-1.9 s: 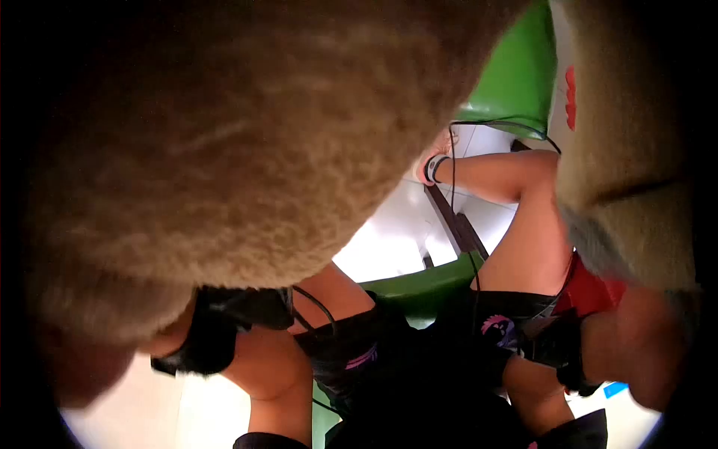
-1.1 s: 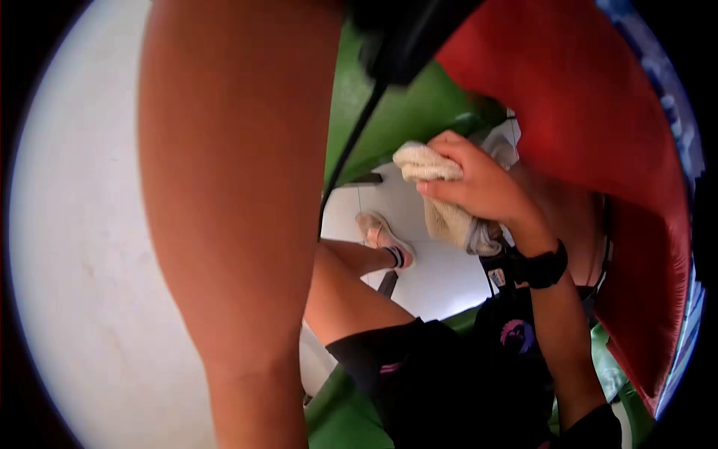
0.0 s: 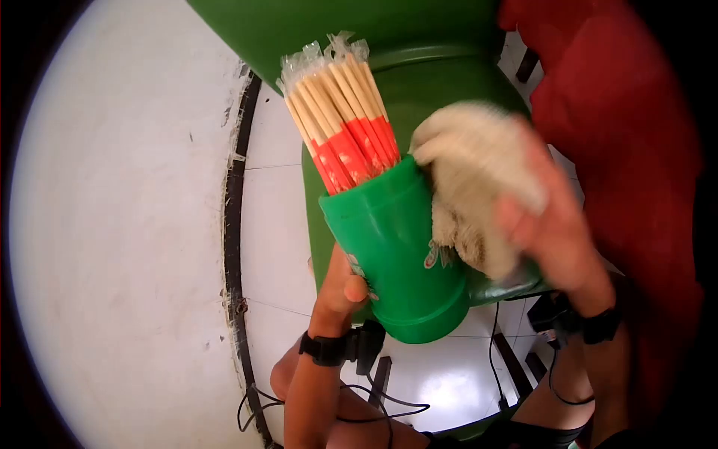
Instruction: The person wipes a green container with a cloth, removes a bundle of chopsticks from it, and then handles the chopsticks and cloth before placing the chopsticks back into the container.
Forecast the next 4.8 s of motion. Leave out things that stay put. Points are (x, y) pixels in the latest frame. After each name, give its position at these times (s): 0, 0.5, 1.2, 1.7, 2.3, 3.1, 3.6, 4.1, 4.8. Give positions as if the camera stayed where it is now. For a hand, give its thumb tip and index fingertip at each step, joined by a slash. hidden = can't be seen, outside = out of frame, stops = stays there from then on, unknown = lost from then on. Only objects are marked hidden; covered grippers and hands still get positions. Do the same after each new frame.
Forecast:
beige cloth with gray trim: (477, 180) (451, 307) (459, 266) (473, 256) (495, 249) (501, 248) (503, 251) (486, 247) (484, 241)
green plastic container: (395, 249) (403, 243) (412, 296) (397, 279) (414, 263) (423, 277) (433, 272) (411, 264) (403, 269)
bundle of wrapped chopsticks: (339, 116) (364, 119) (366, 132) (338, 147) (372, 130) (394, 150) (419, 149) (412, 129) (363, 159)
left hand: (376, 306)/(376, 222) (419, 276)/(401, 207) (407, 313)/(392, 226) (406, 305)/(366, 224) (458, 284)/(367, 203) (463, 294)/(378, 210) (471, 292)/(392, 211) (437, 293)/(348, 191) (424, 298)/(373, 205)
right hand: (539, 232)/(503, 147) (453, 324)/(456, 275) (454, 309)/(457, 285) (465, 273)/(467, 234) (485, 257)/(486, 206) (487, 225)/(480, 206) (500, 225)/(485, 192) (488, 231)/(477, 177) (477, 241)/(472, 189)

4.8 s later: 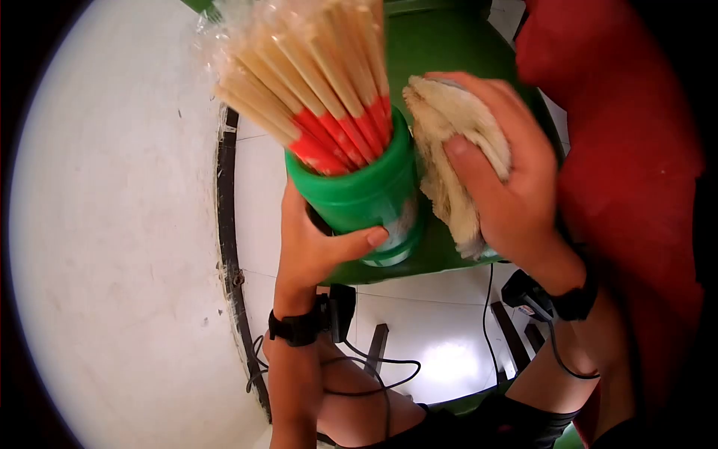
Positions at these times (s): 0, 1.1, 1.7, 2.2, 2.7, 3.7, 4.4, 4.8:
beige cloth with gray trim: (449, 157) (386, 152) (374, 217) (407, 207) (428, 156) (440, 130) (462, 169) (447, 211)
green plastic container: (365, 200) (330, 174) (321, 157) (330, 160) (337, 162) (343, 159) (354, 167) (342, 188)
bundle of wrapped chopsticks: (314, 84) (284, 56) (265, 54) (278, 56) (287, 53) (315, 61) (301, 45) (295, 65)
left hand: (387, 231)/(333, 137) (347, 218)/(301, 129) (339, 208)/(291, 128) (351, 224)/(298, 130) (365, 230)/(299, 128) (404, 196)/(296, 122) (404, 209)/(312, 130) (371, 241)/(307, 139)
right hand: (441, 157)/(428, 99) (395, 160)/(360, 114) (397, 204)/(363, 197) (416, 194)/(387, 168) (420, 166)/(382, 133) (449, 118)/(414, 69) (442, 127)/(425, 110) (422, 162)/(397, 148)

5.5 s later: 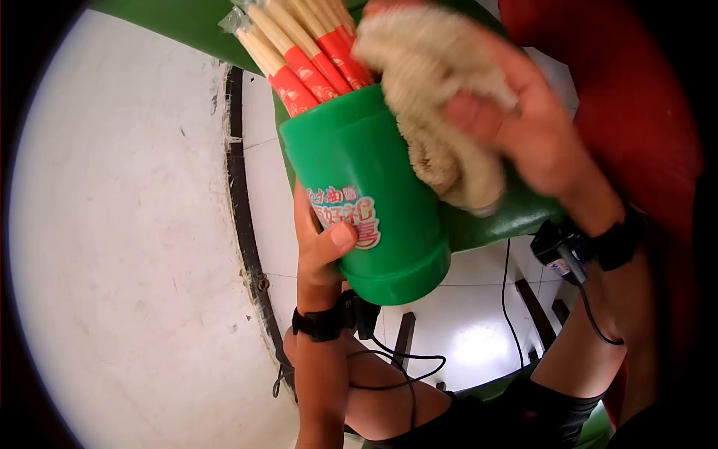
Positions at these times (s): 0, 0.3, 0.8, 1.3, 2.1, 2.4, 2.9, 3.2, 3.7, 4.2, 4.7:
beige cloth with gray trim: (432, 107) (416, 119) (405, 141) (417, 112) (433, 190) (408, 168) (428, 161) (436, 161) (415, 180) (471, 127) (461, 142)
green plastic container: (368, 194) (360, 189) (330, 144) (344, 142) (350, 149) (341, 142) (358, 154) (354, 156) (321, 145) (394, 166) (368, 155)
bundle of wrapped chopsticks: (301, 54) (298, 57) (260, 56) (284, 50) (286, 54) (285, 52) (295, 56) (288, 67) (251, 72) (309, 85) (311, 74)
left hand: (346, 227)/(332, 145) (309, 193)/(333, 130) (300, 148)/(295, 116) (324, 163)/(307, 107) (311, 157)/(313, 119) (314, 160)/(312, 122) (325, 164)/(304, 124) (326, 153)/(310, 115) (321, 145)/(281, 108) (410, 183)/(326, 112) (367, 149)/(320, 112)
right hand: (458, 104)/(403, 32) (398, 165)/(370, 65) (416, 147)/(376, 116) (414, 126)/(389, 83) (434, 181)/(417, 157) (416, 169)/(405, 140) (436, 154)/(420, 125) (446, 148)/(429, 121) (429, 175)/(397, 147) (478, 125)/(443, 77) (462, 142)/(428, 100)

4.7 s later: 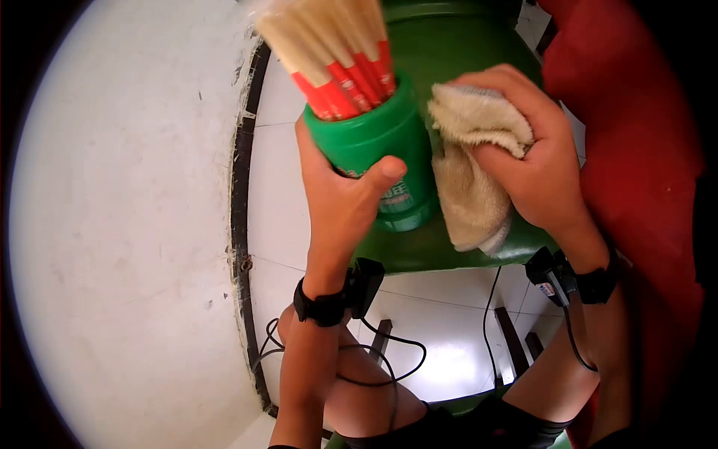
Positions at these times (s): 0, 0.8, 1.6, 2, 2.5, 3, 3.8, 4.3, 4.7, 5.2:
beige cloth with gray trim: (473, 155) (450, 178) (480, 146) (474, 192) (439, 204) (452, 177) (425, 138) (451, 125) (465, 200) (421, 186)
green plastic container: (376, 152) (366, 135) (389, 141) (385, 138) (361, 148) (369, 135) (354, 128) (382, 118) (391, 142) (351, 137)
bundle of wrapped chopsticks: (333, 58) (296, 40) (345, 34) (313, 37) (304, 54) (304, 43) (314, 37) (358, 22) (366, 44) (281, 50)
left hand: (378, 144)/(334, 99) (320, 115)/(331, 87) (348, 109)/(352, 82) (343, 116)/(352, 85) (338, 136)/(329, 94) (368, 139)/(330, 93) (370, 146)/(319, 86) (399, 144)/(329, 75) (340, 123)/(362, 83) (300, 119)/(338, 89)
right hand: (473, 154)/(448, 107) (457, 182)/(431, 154) (482, 152)/(446, 122) (472, 187)/(446, 161) (445, 196)/(418, 169) (456, 176)/(428, 144) (435, 139)/(400, 81) (457, 121)/(424, 72) (464, 200)/(437, 183) (429, 185)/(398, 159)

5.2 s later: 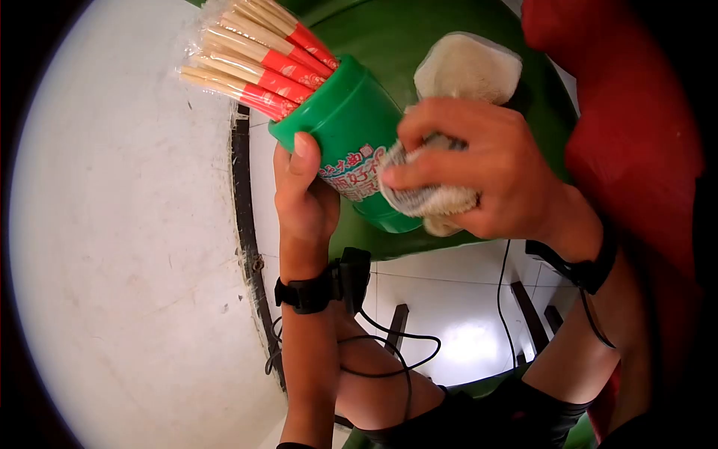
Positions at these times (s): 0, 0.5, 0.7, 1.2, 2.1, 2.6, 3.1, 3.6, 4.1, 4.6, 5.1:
beige cloth with gray trim: (429, 193) (435, 199) (474, 185) (472, 150) (486, 156) (483, 136) (521, 135) (502, 142) (491, 160) (482, 176) (492, 157)
green plastic container: (348, 144) (354, 144) (372, 154) (368, 146) (372, 137) (357, 141) (359, 144) (361, 148) (375, 146) (375, 155) (385, 168)
bundle of wrapped chopsticks: (258, 58) (276, 49) (307, 54) (290, 43) (285, 41) (263, 44) (265, 44) (268, 43) (308, 35) (317, 48) (326, 56)
left hand: (289, 135)/(327, 90) (294, 144)/(343, 89) (353, 149)/(349, 98) (309, 139)/(338, 90) (304, 138)/(338, 90) (281, 146)/(321, 100) unknown
right hand: (437, 189)/(402, 168) (442, 195)/(420, 183) (481, 182)/(445, 167) (470, 153)/(437, 132) (484, 140)/(455, 124) (488, 68)/(441, 54) (494, 79)/(476, 73) (478, 64)/(453, 58) (461, 117)/(442, 82) (437, 119)/(449, 94) (457, 93)/(466, 78)

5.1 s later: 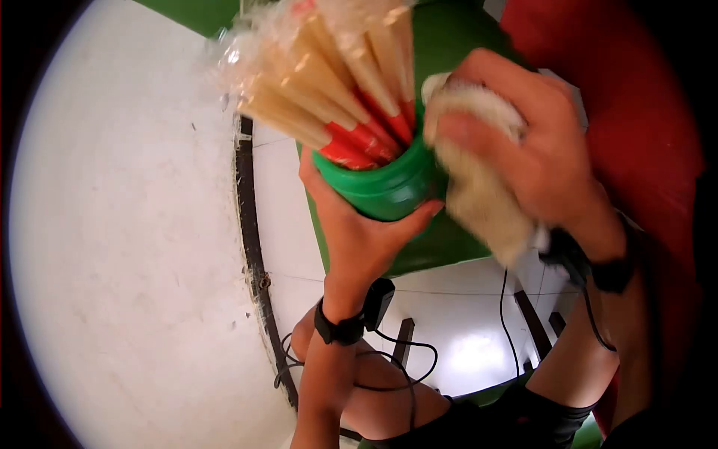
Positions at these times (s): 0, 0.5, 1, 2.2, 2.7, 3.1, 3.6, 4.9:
beige cloth with gray trim: (480, 171) (470, 138) (464, 139) stops
green plastic container: (387, 185) (377, 187) (395, 153) (360, 283) (289, 243) (299, 209) (321, 203) (255, 205)
bundle of wrapped chopsticks: (331, 84) (298, 91) (273, 155) (246, 253) (156, 277) (194, 231) (214, 205) (95, 203)
left hand: (431, 201)/(318, 127) (403, 216)/(327, 145) (363, 193)/(265, 100) (325, 207)/(240, 160) (136, 281)/(134, 249) (184, 234)/(201, 211) (194, 211)/(219, 170) (187, 279)/(191, 169)
right hand: (446, 117)/(454, 102) (426, 98)/(439, 86) (417, 169)/(386, 86) (349, 272)/(296, 145) (397, 240)/(364, 143) (363, 286)/(344, 143) (399, 254)/(349, 124) (366, 169)/(326, 191)

